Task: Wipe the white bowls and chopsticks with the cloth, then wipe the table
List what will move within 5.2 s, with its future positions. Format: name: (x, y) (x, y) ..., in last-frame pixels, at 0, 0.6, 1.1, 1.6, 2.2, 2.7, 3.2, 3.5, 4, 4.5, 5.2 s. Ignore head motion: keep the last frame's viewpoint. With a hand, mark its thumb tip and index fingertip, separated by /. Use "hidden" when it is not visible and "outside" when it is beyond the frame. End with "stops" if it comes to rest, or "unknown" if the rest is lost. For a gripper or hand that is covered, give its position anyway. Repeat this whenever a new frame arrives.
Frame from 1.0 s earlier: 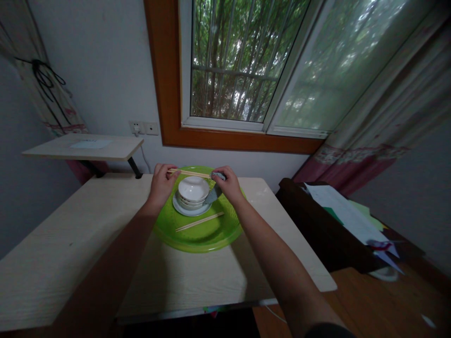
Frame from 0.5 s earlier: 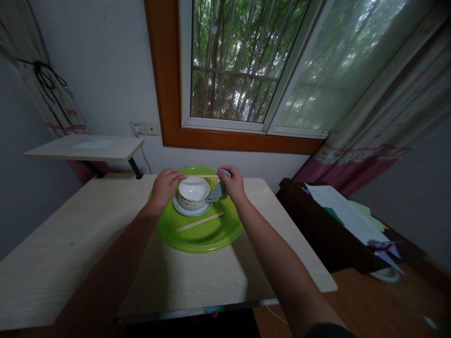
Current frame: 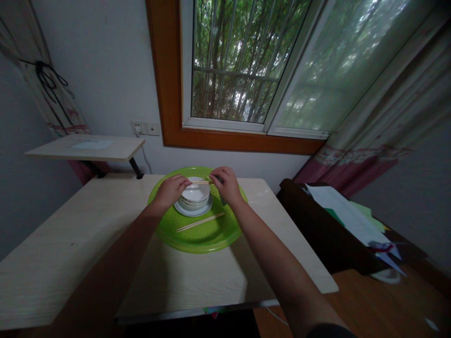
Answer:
pair of wooden chopsticks: (195, 182) (195, 178) (194, 172) (192, 184) (188, 182) (190, 184) (192, 186) (188, 183) (186, 179) (191, 185) (183, 181)
gray-blue cloth: (221, 192) (218, 191) (220, 187) (200, 188) (203, 186) (204, 188) (205, 189) (204, 188) (212, 188) (215, 205) (209, 193)
left hand: (188, 182)/(190, 186) (182, 177)/(185, 181) (175, 175)/(178, 178) (189, 185)/(191, 188) (181, 177)/(184, 182) (185, 179)/(186, 184) (187, 181)/(188, 186) (180, 176)/(182, 181) (169, 172)/(171, 178) (186, 180)/(186, 186) (169, 171)/(172, 176)
right hand: (211, 176)/(210, 178) (219, 181)/(215, 177) (226, 170)/(224, 170) (199, 188)/(196, 184) (203, 188)/(200, 184) (202, 189)/(201, 187) (200, 191)/(199, 188) (202, 190)/(201, 187) (208, 182)/(207, 180) (200, 191)/(198, 189) (204, 189)/(203, 185)

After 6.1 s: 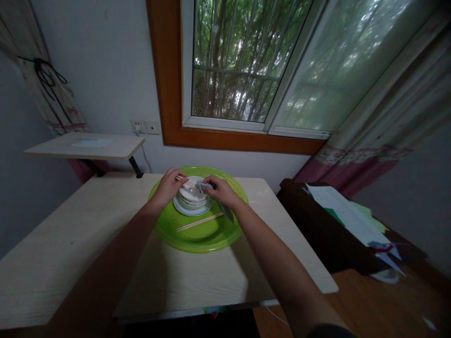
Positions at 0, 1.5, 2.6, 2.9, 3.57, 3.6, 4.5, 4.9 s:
gray-blue cloth: (214, 196) (202, 189) (210, 187) (202, 189) (206, 186) (206, 186) (199, 191) (200, 191)
left hand: (186, 179)/(186, 179) (190, 181)/(190, 180) (178, 174)/(178, 175) (188, 182)/(188, 183) (177, 173)/(178, 174) (177, 173)/(178, 174) (193, 188)/(193, 188) (193, 187)/(193, 188)

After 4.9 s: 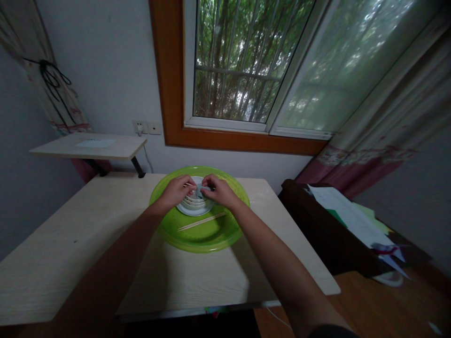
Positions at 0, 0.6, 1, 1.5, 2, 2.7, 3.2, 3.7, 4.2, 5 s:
pair of wooden chopsticks: (195, 185) (185, 176) (187, 175) (193, 178) (195, 178) (193, 182) (198, 179) (196, 185) (195, 185) (199, 182)
gray-blue cloth: (201, 191) (213, 194) (216, 193) (218, 191) (222, 185) (212, 193) (220, 185) (214, 177) (204, 187) (223, 180)
left hand: (195, 187)/(194, 188) (175, 171)/(174, 171) (176, 170)/(175, 170) (187, 180)/(190, 178) (184, 182)/(189, 182) (191, 184)/(192, 183) (189, 182)/(189, 183) (190, 187)/(193, 184) (192, 187)/(190, 188) (189, 185)/(188, 183)
right hand: (203, 191)/(202, 184) (208, 185)/(209, 179) (212, 180)/(214, 175) (214, 178)/(216, 177) (224, 170)/(225, 172) (209, 183)/(206, 180) (224, 176)/(217, 173) (221, 175)/(217, 170) (201, 189)/(201, 187) (222, 172)/(223, 167)

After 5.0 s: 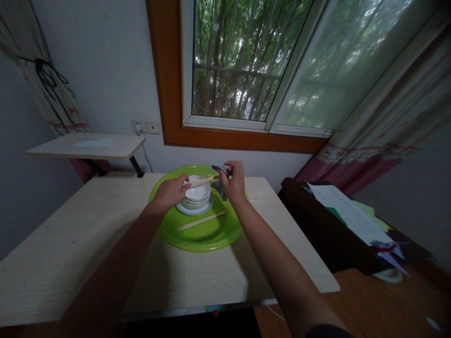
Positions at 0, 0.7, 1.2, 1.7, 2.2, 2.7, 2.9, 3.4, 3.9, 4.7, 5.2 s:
pair of wooden chopsticks: (199, 181) (194, 185) (193, 182) (198, 182) (194, 182) (202, 184) (203, 191) (207, 200) (200, 218) stops
gray-blue cloth: (222, 179) (199, 186) (209, 181) (220, 183) (205, 182) (225, 187) (224, 185) (223, 187) (219, 190) stops
left hand: (188, 184)/(187, 183) (191, 188)/(191, 189) (186, 182)/(187, 184) (187, 183)/(187, 185) (188, 183)/(189, 184) (189, 184)/(189, 187) (194, 191)/(193, 192) (199, 202)/(196, 201) (189, 221)/(182, 222) (185, 234)/(187, 227) (181, 229)/(183, 226)
right hand: (221, 171)/(222, 166) (199, 189)/(197, 185) (210, 181)/(208, 176) (219, 171)/(217, 169) (207, 182)/(203, 180) (229, 168)/(229, 166) (228, 168)/(228, 167) (226, 169)/(225, 168) (220, 172)/(219, 170) (220, 177)/(216, 173) (225, 176)/(217, 172)

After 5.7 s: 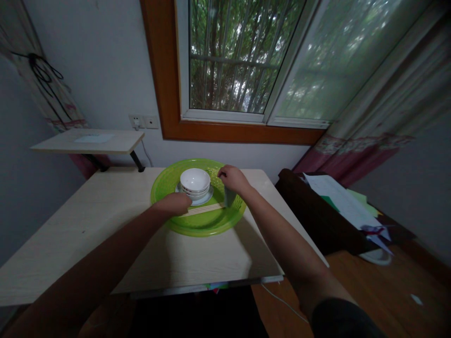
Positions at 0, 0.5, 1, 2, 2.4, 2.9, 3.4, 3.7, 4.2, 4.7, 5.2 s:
gray-blue cloth: (229, 192) (232, 196) (232, 194) (255, 193) (256, 195) (214, 189) (166, 219) (168, 217) (173, 209) (181, 213) (178, 189)
round green plastic tray: (199, 199) (199, 199) (200, 198) hidden hidden (247, 188) stops
left hand: (185, 210)/(185, 210) (156, 182)/(152, 174) (165, 190)/(167, 187) unknown
right hand: (223, 176)/(217, 178) (234, 182)/(228, 177) (235, 182)/(228, 179) (261, 176)/(256, 173) (260, 178)/(255, 175) (220, 170)/(215, 167) (183, 206)/(181, 195) (194, 214)/(191, 212) (185, 211)/(183, 213) (188, 202)/(193, 203) (185, 194)/(187, 193)

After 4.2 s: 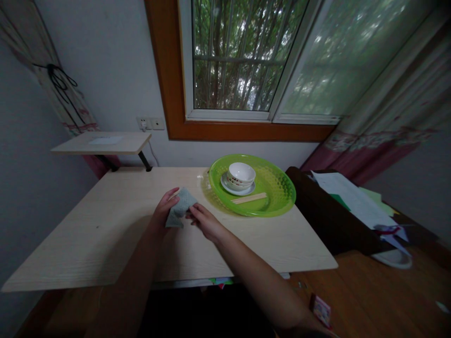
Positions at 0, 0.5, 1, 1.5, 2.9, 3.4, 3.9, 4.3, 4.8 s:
gray-blue cloth: (180, 207) (187, 210) (184, 187) (185, 203) (188, 193) (201, 183) (173, 192) (203, 202) (175, 184)
left hand: (180, 197)/(179, 189) (185, 201)/(183, 197) (173, 191)/(171, 186) (182, 218)/(188, 210) (193, 213)/(194, 199) (211, 198)/(210, 190) (179, 208)/(180, 198) (207, 221)/(212, 209) (183, 194)/(187, 185)
right hand: (190, 208)/(189, 210) (193, 200)/(198, 201) (191, 192)/(193, 191) (206, 216)/(206, 217) (230, 225)/(228, 231) (230, 226)/(226, 230) (223, 232)/(215, 227) (223, 225)/(218, 226) (215, 229)/(208, 217)

